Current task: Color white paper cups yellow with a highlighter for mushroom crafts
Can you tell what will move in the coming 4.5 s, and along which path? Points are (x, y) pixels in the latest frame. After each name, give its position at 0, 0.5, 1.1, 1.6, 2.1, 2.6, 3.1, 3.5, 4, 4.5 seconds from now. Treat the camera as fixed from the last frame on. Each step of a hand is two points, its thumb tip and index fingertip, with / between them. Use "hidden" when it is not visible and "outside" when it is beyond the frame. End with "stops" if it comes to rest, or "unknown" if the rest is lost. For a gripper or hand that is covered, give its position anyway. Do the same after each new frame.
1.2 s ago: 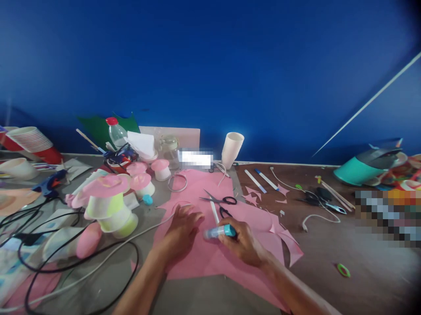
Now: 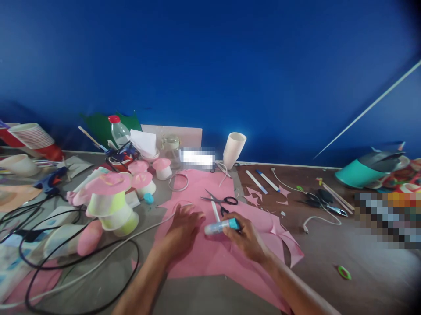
blue and white glue stick: (222, 227) (222, 231) (223, 226) (224, 227) (220, 224) (221, 220) (221, 219) (222, 228) (218, 225) (223, 217)
right hand: (223, 226)/(222, 225) (223, 229)/(223, 229) (224, 224)/(223, 224) (226, 224)/(225, 224) (222, 227)/(221, 225) (221, 223)/(220, 219) (223, 218)/(223, 217) (223, 227)/(223, 226) (219, 228)/(217, 224) (224, 217)/(224, 215)

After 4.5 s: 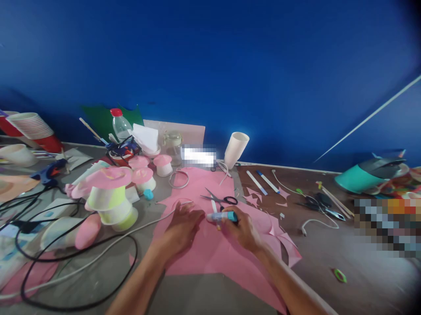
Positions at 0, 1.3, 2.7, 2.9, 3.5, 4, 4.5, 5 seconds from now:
right hand: (224, 216)/(224, 214) (224, 221)/(224, 219) (227, 215)/(226, 214) (218, 222)/(218, 221) (220, 223)/(219, 221) (220, 219)/(220, 217) (224, 215)/(224, 214) (227, 216)/(226, 216)

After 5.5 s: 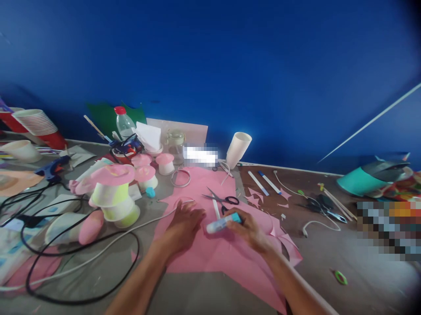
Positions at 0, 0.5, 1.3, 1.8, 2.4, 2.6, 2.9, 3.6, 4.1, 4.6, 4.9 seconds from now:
blue and white glue stick: (224, 223) (240, 199) (210, 217) (208, 217) (209, 219) (208, 219) (211, 221) (210, 221) stops
left hand: (196, 224)/(206, 216) (198, 221)/(207, 215) (211, 220)/(212, 212) (210, 219)/(210, 213) (210, 222)/(212, 216) (210, 222)/(212, 216) (211, 224)/(214, 216) (214, 225)/(215, 218) (215, 229)/(217, 219) stops
right hand: (227, 220)/(225, 219) (245, 202)/(243, 198) (223, 228)/(213, 221) (215, 229)/(216, 224) (218, 231)/(221, 228) (221, 233)/(217, 221) (217, 232)/(220, 224) (219, 232)/(214, 223) stops

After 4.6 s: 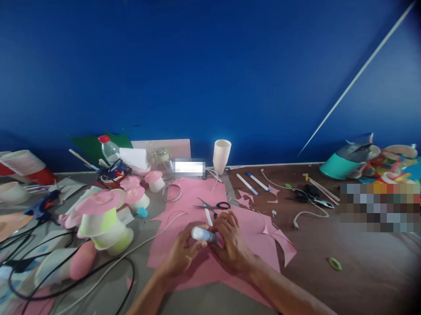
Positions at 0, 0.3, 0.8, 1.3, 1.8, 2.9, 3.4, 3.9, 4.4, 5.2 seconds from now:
left hand: (207, 240)/(208, 228) (206, 240)/(208, 228) (201, 235)/(206, 221) (200, 237)/(204, 225) (200, 234)/(203, 226) (196, 231)/(199, 223) (199, 234)/(202, 225) (201, 235)/(204, 226) (201, 236)/(203, 226) (205, 239)/(209, 229)

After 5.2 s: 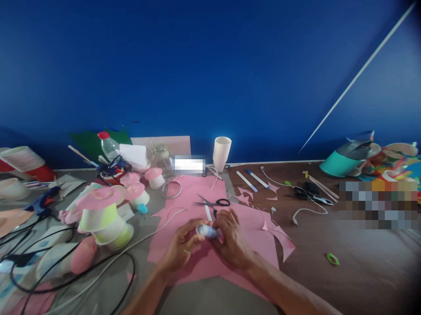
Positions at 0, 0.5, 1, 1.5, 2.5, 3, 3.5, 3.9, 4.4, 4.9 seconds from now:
blue and white glue stick: (207, 231) (207, 230) (225, 205) (234, 198) stops
pink paper circle (mushroom cap): hidden hidden (193, 226) (193, 226) (201, 227) (204, 223) (203, 226) (205, 226) stops
left hand: (205, 234)/(209, 225) (203, 233)/(206, 223) (192, 222)/(193, 210) (189, 227)/(192, 216) (196, 225)/(197, 216) unknown
right hand: (212, 233)/(212, 231) (210, 233)/(212, 230) (226, 211)/(226, 207) (239, 202)/(240, 195) (213, 225)/(211, 217) (215, 222)/(217, 225) (217, 223)/(216, 224) (215, 224)/(220, 232) (218, 220)/(222, 232) (212, 223)/(213, 226)

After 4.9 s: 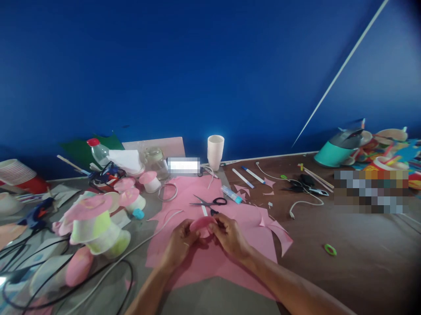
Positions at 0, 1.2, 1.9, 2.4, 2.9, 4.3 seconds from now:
pink paper circle (mushroom cap): (203, 226) (199, 228) (201, 230) (199, 228) (203, 231) (206, 236)
left hand: (205, 229)/(200, 229) (202, 229)/(201, 232) (198, 236)/(196, 240) (200, 229)/(205, 234) (204, 232)/(207, 236) (186, 220)/(188, 216)
right hand: (209, 223)/(210, 227) (206, 231)/(207, 237) (211, 232)/(208, 240) (206, 230)/(208, 234) (207, 231)/(211, 241) (211, 226)/(207, 214)

